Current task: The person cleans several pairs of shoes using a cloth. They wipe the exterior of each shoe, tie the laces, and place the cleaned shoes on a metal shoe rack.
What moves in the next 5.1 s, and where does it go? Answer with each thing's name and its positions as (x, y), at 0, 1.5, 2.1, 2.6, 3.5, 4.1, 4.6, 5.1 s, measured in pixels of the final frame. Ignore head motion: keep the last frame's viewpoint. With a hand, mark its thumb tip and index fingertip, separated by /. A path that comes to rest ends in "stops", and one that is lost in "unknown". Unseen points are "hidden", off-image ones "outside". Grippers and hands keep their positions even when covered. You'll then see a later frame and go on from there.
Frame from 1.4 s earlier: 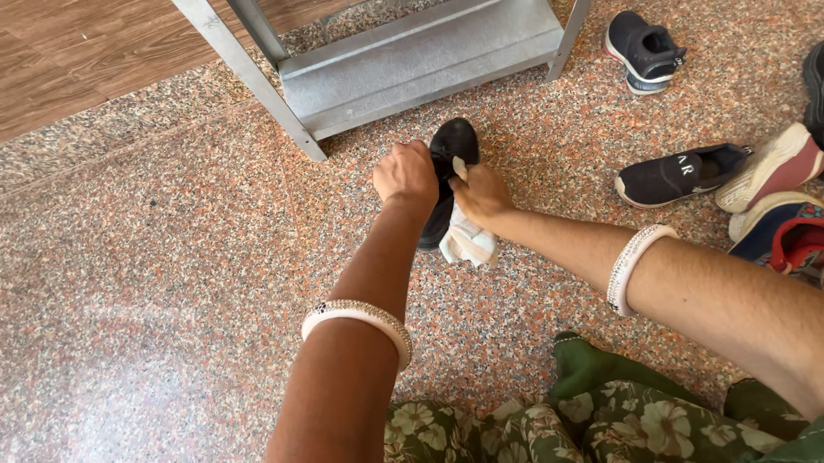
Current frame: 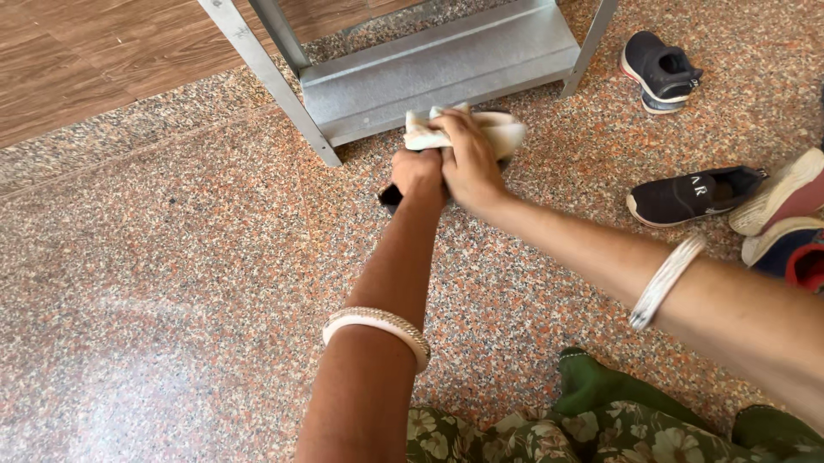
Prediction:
black lace-up shoe: (444, 180) (446, 150) (454, 129) (452, 176) (457, 168) (451, 165) (441, 156) (442, 164)
pale striped cloth: (470, 130) (476, 94) (493, 79) (474, 146) (473, 135) (493, 147) (520, 121) (501, 141)
left hand: (436, 146)/(424, 158) (421, 113)/(432, 123) (435, 116)/(443, 119) (430, 121)/(447, 129) (394, 87)/(444, 135) (380, 74)/(448, 131) (355, 76)/(434, 119) (376, 90)/(420, 133)
right hand: (450, 142)/(439, 112) (451, 126)/(464, 102) (491, 69)/(517, 44) (466, 159)/(474, 140) (472, 153)/(461, 123) (466, 127)/(466, 105) (501, 95)/(491, 78) (481, 110)/(473, 92)

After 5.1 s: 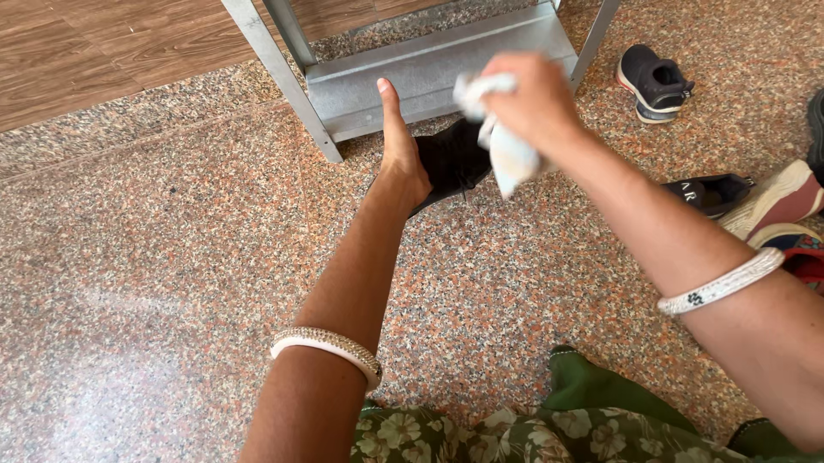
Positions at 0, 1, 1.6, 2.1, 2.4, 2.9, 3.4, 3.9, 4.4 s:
black lace-up shoe: (445, 161) (437, 180) (455, 174) (461, 162) (468, 169) (459, 159) (469, 174) (493, 159) (472, 151)
pale striped cloth: (503, 139) (505, 157) (529, 150) (465, 244) (532, 145) (544, 197) (492, 174) (480, 153) (534, 140)
left hand: (385, 84)/(425, 131) (451, 156)/(422, 160) (449, 146)/(435, 158) (434, 132)/(426, 157) (432, 104)/(446, 150) (420, 86)/(429, 127) (429, 81)/(445, 133) (434, 67)/(469, 121) (421, 78)/(472, 122)
right hand: (485, 108)/(478, 91) (508, 166)/(494, 137) (526, 146)/(520, 111) (451, 205)/(444, 167) (521, 136)/(516, 107) (511, 167)/(497, 153) (487, 177)/(480, 145) (476, 139)/(475, 132) (508, 106)/(508, 93)

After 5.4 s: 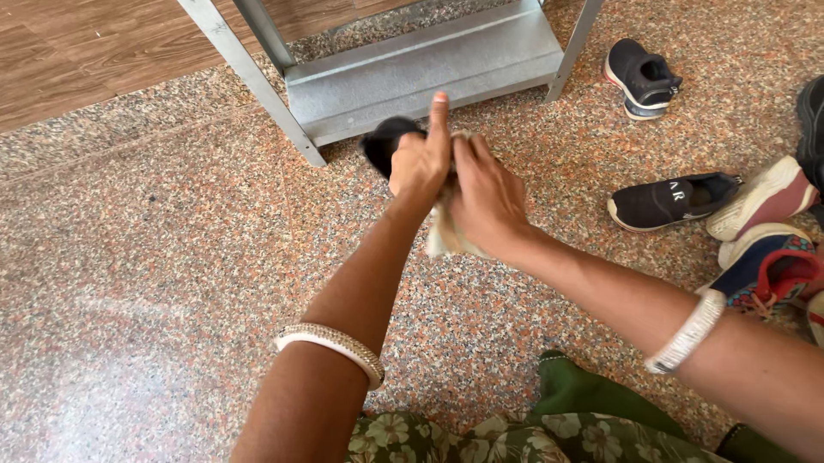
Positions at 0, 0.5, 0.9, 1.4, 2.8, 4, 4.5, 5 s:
black lace-up shoe: (402, 149) (461, 203) (427, 211) (492, 206) (430, 207) (454, 234) (450, 236) (447, 231)
pale striped cloth: (447, 221) (473, 149) (455, 208) (565, 153) (458, 232) (594, 185) (568, 208) (568, 208)
left hand: (436, 99)/(425, 158) (449, 109)/(455, 162) (425, 118)/(430, 174) (538, 195)/(517, 188) (443, 163)/(443, 178) (468, 192)/(476, 192) (435, 226)/(440, 205) (447, 199)/(445, 190)
right hand: (460, 184)/(458, 153) (463, 120)/(461, 113) (450, 169)/(444, 161) (508, 125)/(503, 144) (447, 173)/(431, 173) (541, 191)/(529, 185) (462, 228)/(461, 218) (440, 148)/(436, 146)

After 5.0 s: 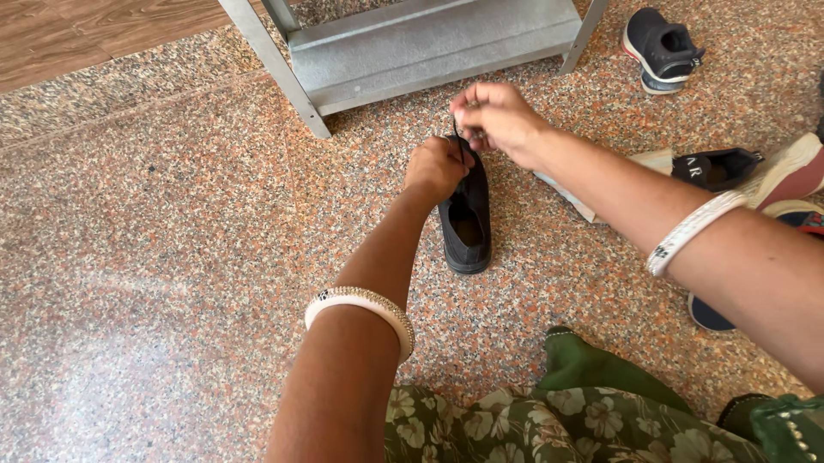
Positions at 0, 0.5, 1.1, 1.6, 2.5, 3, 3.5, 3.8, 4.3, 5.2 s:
black lace-up shoe: (463, 203) (462, 205) (463, 197) (461, 198) (467, 196) (467, 180) (465, 186) stops
left hand: (464, 170)/(462, 161) (453, 158)/(455, 157) (441, 144)/(446, 134) (451, 157)/(454, 153) (454, 199)/(457, 162) (446, 190)/(463, 143) (442, 195)/(449, 147) (445, 192)/(456, 164) (456, 165)/(458, 158) (441, 162)/(442, 159)
right hand: (460, 116)/(456, 113) (483, 142)/(471, 135) (459, 151)/(459, 145) (462, 109)/(461, 88) (483, 209)/(484, 160) (493, 174)/(496, 154) (483, 178)/(480, 161) (485, 178)/(483, 160) (480, 172)/(483, 159) (482, 151)/(474, 149)

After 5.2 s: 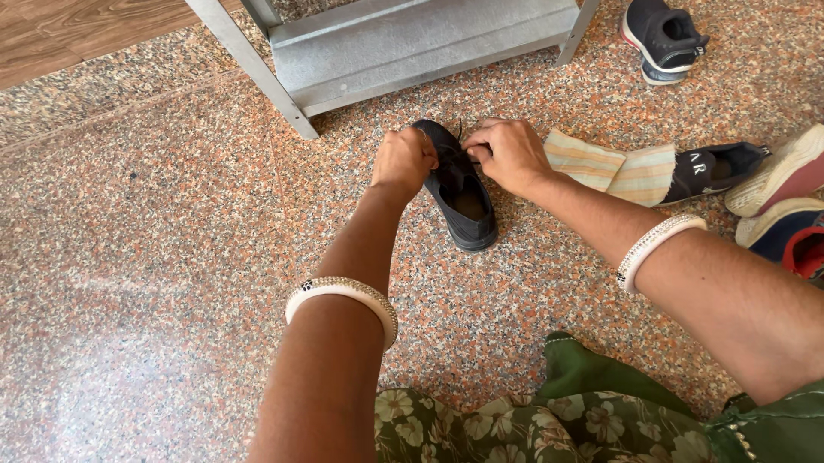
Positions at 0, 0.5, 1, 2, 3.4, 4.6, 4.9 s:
left hand: (432, 161)/(432, 157) (434, 156)/(423, 162) (431, 155)/(425, 161) (447, 161)/(438, 171) (447, 146)/(448, 136) (445, 153)/(445, 141) (442, 158)/(444, 144)
right hand: (474, 149)/(465, 147) (472, 128)/(474, 139) (450, 179)/(461, 173) (458, 187)/(466, 188) (457, 137)/(447, 130) (459, 145)/(452, 145) (460, 149)/(460, 151)

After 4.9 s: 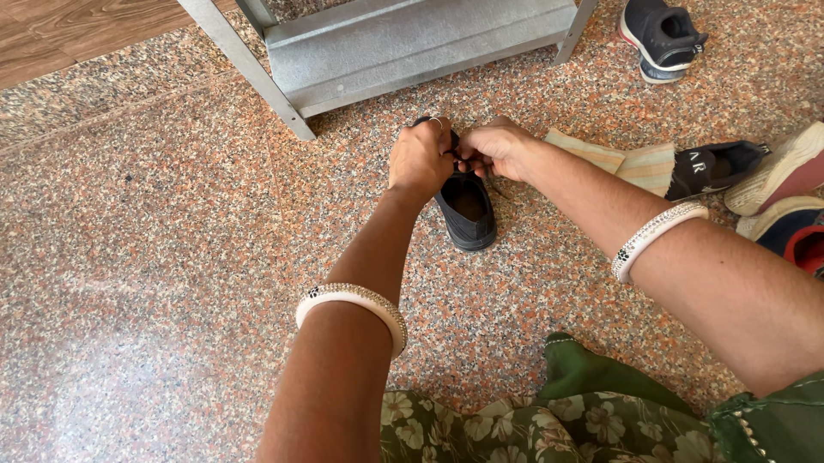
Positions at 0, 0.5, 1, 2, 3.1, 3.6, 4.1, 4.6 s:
left hand: (442, 159)/(444, 145) (450, 160)/(444, 155) (461, 166)/(453, 152) (439, 148)/(445, 161) (405, 151)/(403, 156) (419, 123)/(420, 125) (413, 133)/(415, 134) (419, 154)/(422, 156)
right hand: (461, 150)/(460, 152) (461, 151)/(460, 152) (462, 147)/(463, 147) (461, 164)/(458, 152) (491, 155)/(495, 152) (470, 139)/(468, 133) (478, 138)/(474, 136) (490, 143)/(483, 144)

